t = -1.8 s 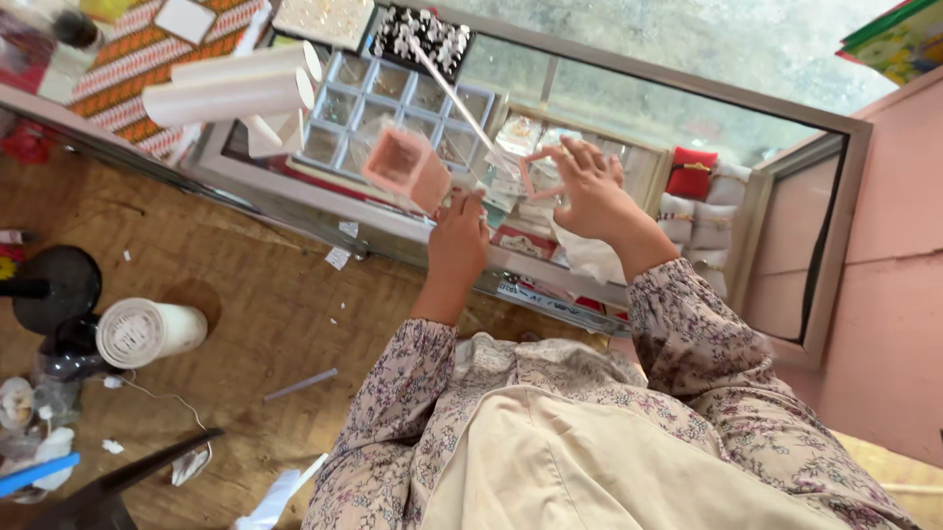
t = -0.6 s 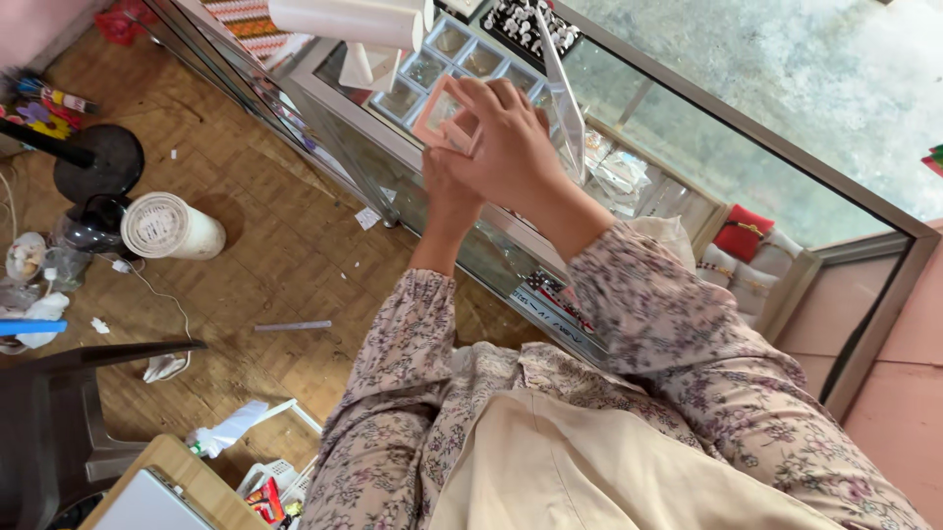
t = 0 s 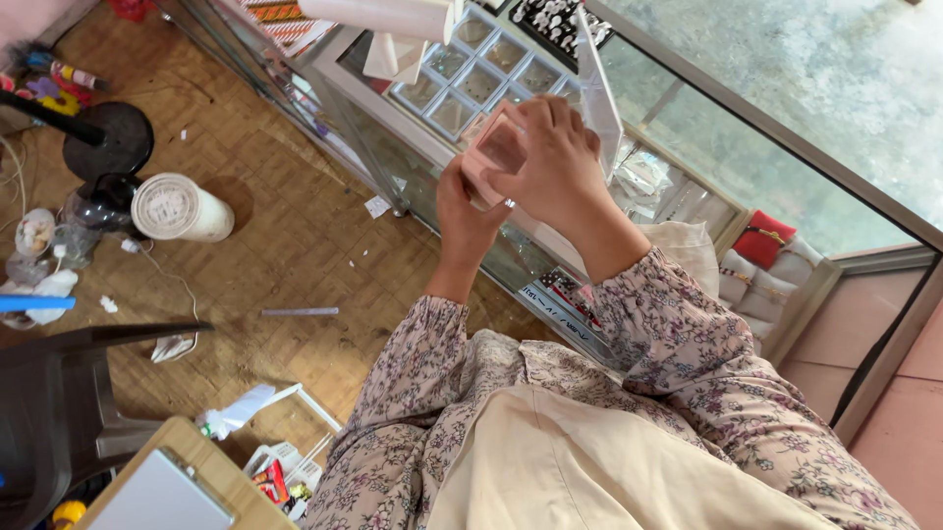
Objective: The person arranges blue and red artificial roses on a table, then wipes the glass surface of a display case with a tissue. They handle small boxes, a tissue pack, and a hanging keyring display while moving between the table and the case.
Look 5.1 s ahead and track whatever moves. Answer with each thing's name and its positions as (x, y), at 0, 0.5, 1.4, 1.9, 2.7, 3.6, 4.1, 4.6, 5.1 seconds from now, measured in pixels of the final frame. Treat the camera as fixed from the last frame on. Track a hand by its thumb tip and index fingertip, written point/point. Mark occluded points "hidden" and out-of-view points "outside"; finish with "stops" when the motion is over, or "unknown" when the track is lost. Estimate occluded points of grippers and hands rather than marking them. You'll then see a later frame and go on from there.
pink square box: (488, 171) (368, 297) outside outside outside outside outside outside outside
pink square frame lid: (500, 146) (360, 291) outside outside outside outside outside outside outside
left hand: (511, 198)/(469, 155) (405, 298)/(345, 292) outside outside outside outside outside outside outside
right hand: (490, 177)/(522, 107) (375, 326)/(365, 238) outside outside outside outside outside outside outside

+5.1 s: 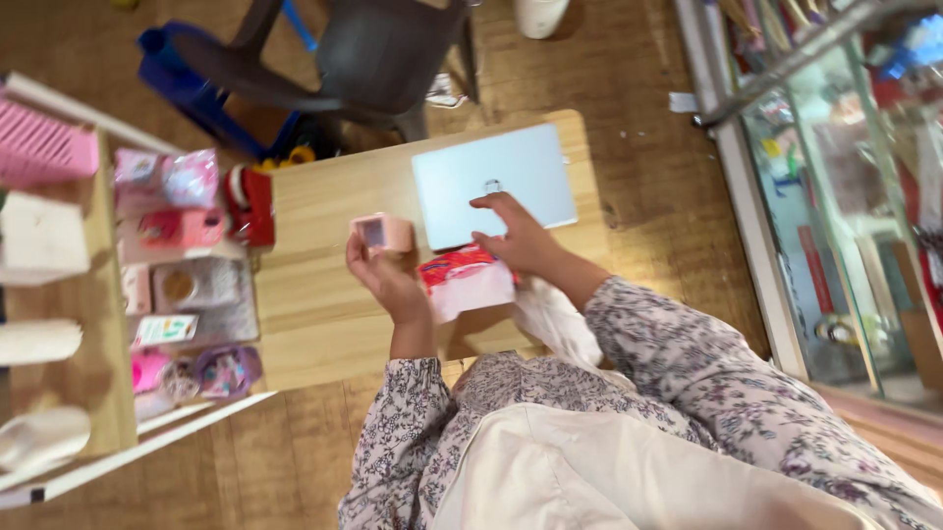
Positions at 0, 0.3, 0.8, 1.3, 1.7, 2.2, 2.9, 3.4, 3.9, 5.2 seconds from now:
left hand: (378, 254)/(362, 240) (616, 212)/(615, 188) outside outside outside outside outside outside outside outside
right hand: (478, 236)/(476, 203) (706, 216)/(709, 195) outside outside outside outside outside outside outside outside

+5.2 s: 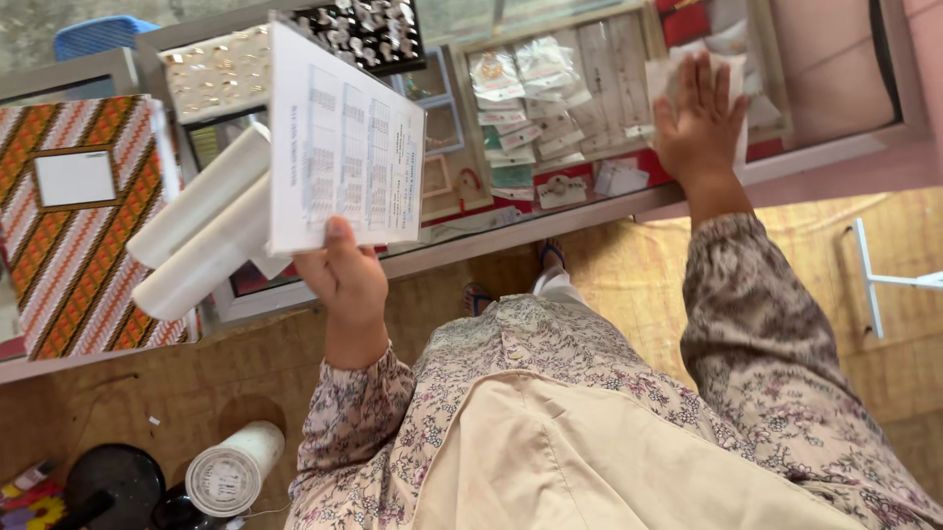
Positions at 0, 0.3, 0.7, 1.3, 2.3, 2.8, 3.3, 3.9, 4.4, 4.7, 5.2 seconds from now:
printed price list sign: (345, 147) (395, 148) (409, 151) (416, 158) stops
crumpled white tissue: (695, 103) (613, 117) (613, 117) (613, 117) (613, 117) (613, 117) (613, 117) (613, 117) (613, 117) (613, 117) (606, 115)
sliding glass door: hidden hidden hidden (531, 258) (463, 276) (465, 268) (522, 245) (561, 227) (549, 227) (553, 227) (516, 235)
left hand: (334, 218)/(320, 174) (383, 203)/(373, 170) (412, 204)/(392, 172) (439, 277)/(376, 279) (530, 267)/(533, 261) (533, 264)/(536, 259) (525, 268)/(521, 259) (463, 263)/(422, 250) (502, 261)/(463, 244) (549, 253)/(513, 230) (519, 262)/(488, 244)
right hand: (649, 102)/(680, 57) (628, 111)/(626, 76) (662, 222)/(638, 233) (606, 215)/(602, 216) (570, 232)/(577, 225) (585, 222)/(588, 217) (656, 201)/(657, 199) (728, 180)/(733, 175) (681, 228)/(683, 223) (703, 229)/(703, 222) (661, 127)/(644, 115)

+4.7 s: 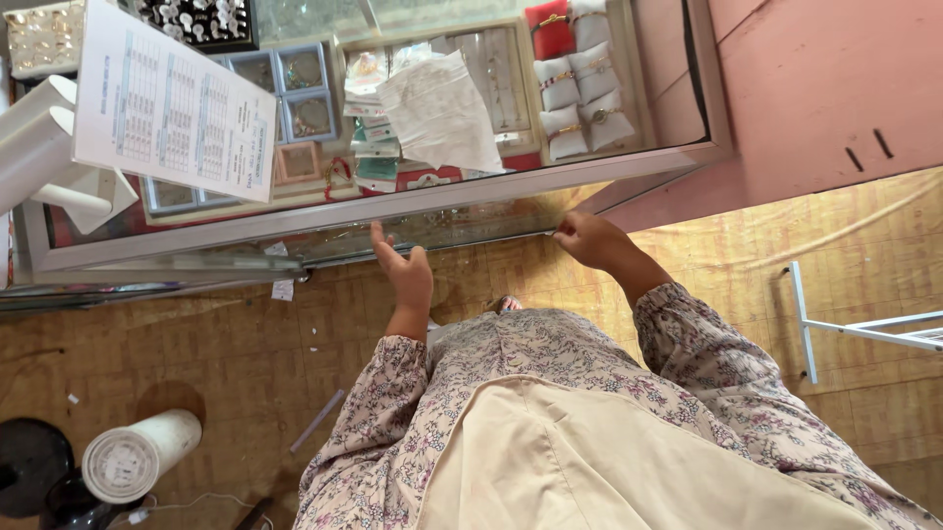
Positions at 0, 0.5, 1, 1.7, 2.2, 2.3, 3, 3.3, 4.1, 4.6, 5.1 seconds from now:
printed price list sign: (177, 106) (177, 106) (174, 100) (27, 103) outside outside outside outside (82, 109) (189, 27) (186, 45)
crumpled white tissue: (439, 112) (431, 110) (399, 80) (452, 81) (487, 109) (503, 99) (311, 197) (288, 197) (326, 202) (592, 134) (394, 136)
sliding glass door: (442, 230) (410, 235) (410, 235) hidden hidden hidden hidden hidden hidden hidden hidden
left hand: (412, 249)/(377, 223) (369, 251)/(338, 231) (240, 173)/(207, 154) (128, 170)/(124, 137) (103, 162)/(100, 125) (102, 163)/(102, 128) (88, 194)/(92, 164) (106, 197)/(110, 171) (164, 168)/(162, 138) (240, 101)/(238, 69) (227, 105)/(220, 84)
right hand: (556, 237)/(562, 232) (458, 120)/(447, 109) (356, 109)/(365, 61) (408, 77)/(434, 29) (434, 123)/(443, 74) (450, 127)/(471, 77) (312, 235)/(275, 198) (278, 243)/(250, 206) (342, 238)/(310, 207) (556, 141)/(581, 96) (400, 145)/(391, 118)

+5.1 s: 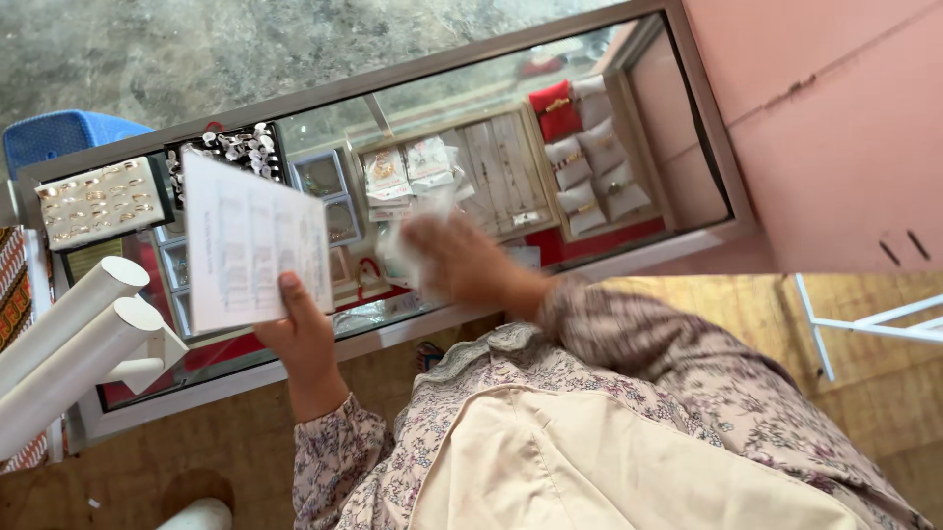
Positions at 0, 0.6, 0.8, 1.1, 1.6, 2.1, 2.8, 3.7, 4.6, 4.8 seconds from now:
printed price list sign: (256, 243) (227, 308) (228, 300) (226, 298) (226, 308) (214, 339) (191, 349) (213, 269) (211, 278) (211, 278)
crumpled white tissue: (427, 243) (448, 80) (352, 230) (531, 98) (403, 89) (327, 135) (406, 244) (370, 265) (476, 232) (484, 193)
left hand: (286, 271)/(273, 247) (265, 323)/(241, 306) (268, 323)/(242, 303) (261, 324)/(238, 302) (258, 346)/(246, 318) (234, 390)/(232, 367) (208, 402)/(206, 367) (245, 313)/(227, 286) (223, 384)/(160, 370) (222, 404)/(158, 394)
right hand: (438, 257)/(426, 232) (427, 86)/(429, 47) (370, 254)/(349, 215) (502, 120)/(510, 73) (382, 103)/(395, 55) (312, 150)/(319, 99) (399, 256)/(399, 203) (381, 298)/(373, 238) (484, 202)/(497, 156) (462, 202)/(473, 145)

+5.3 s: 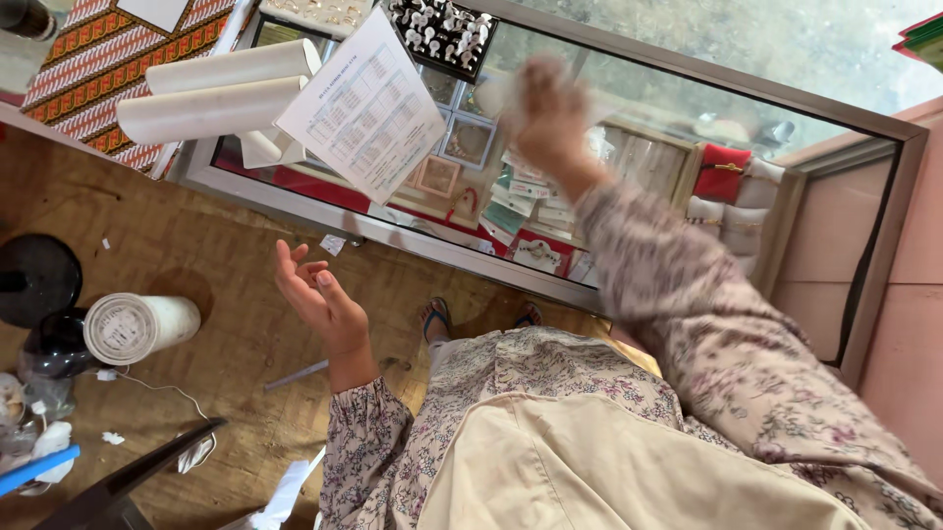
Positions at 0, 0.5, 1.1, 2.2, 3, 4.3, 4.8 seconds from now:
crumpled white tissue: (533, 100) (513, 191) (526, 193) stops
smooth white tissue: hidden hidden outside outside outside (740, 299) (836, 174)
left hand: (318, 272)/(280, 242) (366, 301)/(324, 272) outside outside outside (639, 226)/(629, 216) (514, 205)/(510, 175)
right hand: (506, 110)/(535, 65) (467, 227)/(483, 157) (338, 521)/(320, 491) outside outside (648, 267)/(680, 224) (769, 147)/(814, 121)

